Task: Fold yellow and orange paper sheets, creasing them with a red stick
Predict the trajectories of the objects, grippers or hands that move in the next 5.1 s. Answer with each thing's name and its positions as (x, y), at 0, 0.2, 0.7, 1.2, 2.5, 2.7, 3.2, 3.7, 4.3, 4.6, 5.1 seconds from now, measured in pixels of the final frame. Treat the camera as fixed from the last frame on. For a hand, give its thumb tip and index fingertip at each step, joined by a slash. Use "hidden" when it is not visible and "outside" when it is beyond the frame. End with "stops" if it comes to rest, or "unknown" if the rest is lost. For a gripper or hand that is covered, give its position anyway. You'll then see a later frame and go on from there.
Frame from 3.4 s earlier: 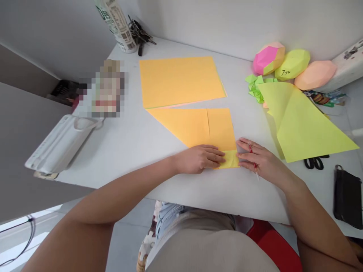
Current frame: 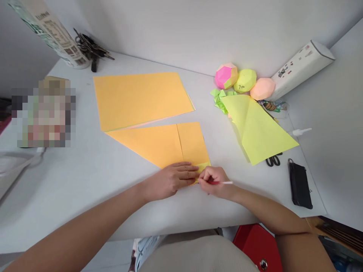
creased orange paper sheet: (170, 147) (170, 147) (170, 147) (178, 152) (182, 166) (182, 166) (182, 166) (184, 166) (179, 180) (174, 187) (172, 186)
small yellow paper piece: (202, 169) (204, 173) (203, 170) (214, 161) (211, 162) (211, 162) (211, 161) (211, 161) stops
thin red stick (pen refill): (217, 183) (223, 156) (215, 166) (226, 161) (225, 161) (224, 161) stops
left hand: (185, 179)/(200, 184) (186, 180)/(199, 187) (181, 170)/(193, 172) (171, 159)/(178, 146) (166, 151)/(159, 145) (165, 151)/(160, 141) (166, 151)/(160, 144) (167, 152)/(160, 145) (122, 184)/(132, 191) (144, 180)/(153, 169) (167, 188)/(169, 166)
right hand: (199, 178)/(208, 181) (219, 155)/(216, 160) (201, 173)/(203, 159) (215, 160)/(215, 157) (217, 159)/(215, 160) (217, 159)/(214, 159) (216, 158)/(215, 160) (215, 159)/(213, 159) (216, 158)/(213, 160) (215, 157)/(212, 159) (218, 157)/(216, 158)

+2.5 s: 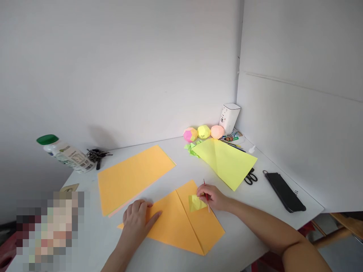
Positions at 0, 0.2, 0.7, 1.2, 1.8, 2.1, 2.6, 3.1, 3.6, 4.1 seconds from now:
creased orange paper sheet: (177, 219) (177, 220) (177, 219) (177, 218) (173, 233) (170, 242) (170, 244) (206, 233) (203, 242) (198, 231)
small yellow paper piece: (197, 202) (197, 202) (196, 202) (197, 201) (197, 200) (196, 199) (196, 199) (170, 210) (163, 215) (163, 214)
thin red stick (pen refill): (207, 196) (207, 196) (206, 196) (206, 195) (206, 196) (205, 195) (206, 194) (181, 200) (176, 207) (177, 219)
left hand: (158, 211)/(151, 208) (157, 211)/(151, 203) (158, 211)/(152, 206) (159, 211)/(152, 207) (120, 265)/outside (140, 249)/(148, 234) (167, 253)/(163, 225) (202, 246)/(193, 217) (177, 240)/(170, 234) (179, 246)/(168, 220)
right hand: (200, 197)/(199, 199) (200, 197)/(199, 199) (200, 197)/(199, 199) (199, 198)/(198, 199) (200, 196)/(198, 199) (199, 197)/(197, 199) (201, 195)/(200, 196) (178, 202)/(175, 204) (175, 207)/(168, 212) (175, 212)/(168, 216)

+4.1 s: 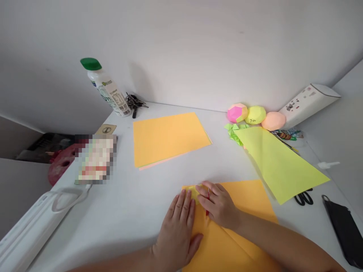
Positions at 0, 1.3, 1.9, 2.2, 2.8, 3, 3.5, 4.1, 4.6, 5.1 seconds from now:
creased orange paper sheet: (233, 236) (227, 221) stops
left hand: (202, 233)/(196, 202) (204, 234)/(194, 200) (202, 234)/(193, 201) (202, 233)/(194, 201) (202, 234)/(194, 201) (202, 235)/(194, 202) (200, 227)/(192, 205) (199, 231)/(190, 208) (199, 232)/(190, 209) (199, 232)/(191, 211)

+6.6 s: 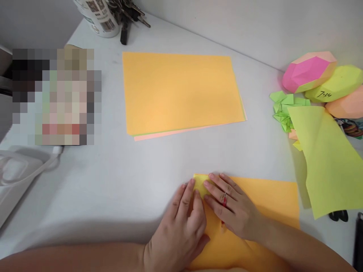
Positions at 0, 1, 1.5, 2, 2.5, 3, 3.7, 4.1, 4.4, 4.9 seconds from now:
left hand: (210, 230)/(203, 197) (211, 234)/(205, 194) (210, 233)/(205, 194) (178, 202)/(198, 191) (175, 197)/(195, 195) (186, 222)/(198, 196) (190, 193)/(200, 193) (188, 198)/(196, 199) (184, 201)/(195, 199) (182, 204)/(190, 200)
right hand: (218, 208)/(205, 198) (219, 209)/(209, 197) (218, 211)/(210, 198) (218, 203)/(210, 198) (218, 203)/(210, 200) (221, 204)/(211, 199) (219, 206)/(211, 199) (218, 206)/(211, 199) (220, 205)/(212, 199) (217, 201)/(215, 201)

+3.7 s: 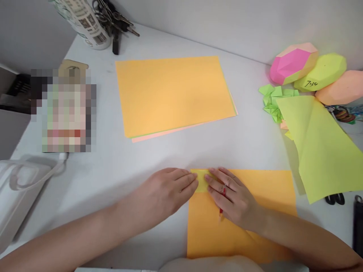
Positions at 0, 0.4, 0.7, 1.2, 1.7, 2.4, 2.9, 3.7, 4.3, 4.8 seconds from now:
left hand: (186, 186)/(196, 186) (185, 191)/(194, 192) (182, 194)/(193, 192) (180, 197)/(189, 194) (182, 195)/(189, 192) (185, 204)/(196, 190) (194, 199)/(199, 188) (194, 206)/(202, 187) (194, 199)/(200, 187) (190, 189)/(195, 193)
right hand: (215, 196)/(208, 191) (215, 197)/(208, 191) (216, 196)/(210, 192) (214, 193)/(212, 193) (214, 193)/(212, 193) (216, 194)/(211, 193) (217, 194)/(212, 191) (219, 194)/(214, 193) stops

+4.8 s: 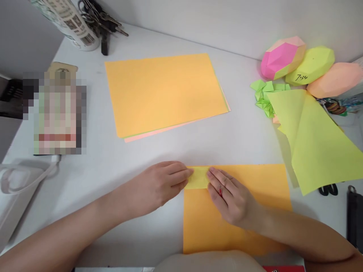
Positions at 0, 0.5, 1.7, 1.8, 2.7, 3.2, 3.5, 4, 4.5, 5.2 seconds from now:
thin red stick (pen refill): (221, 193) (220, 193) (241, 181) (237, 179) stops
left hand: (183, 185)/(189, 189) (189, 194)/(197, 181) (189, 201)/(206, 187) stops
right hand: (214, 187)/(210, 188) (213, 190)/(209, 188) (222, 169)/(219, 173) stops

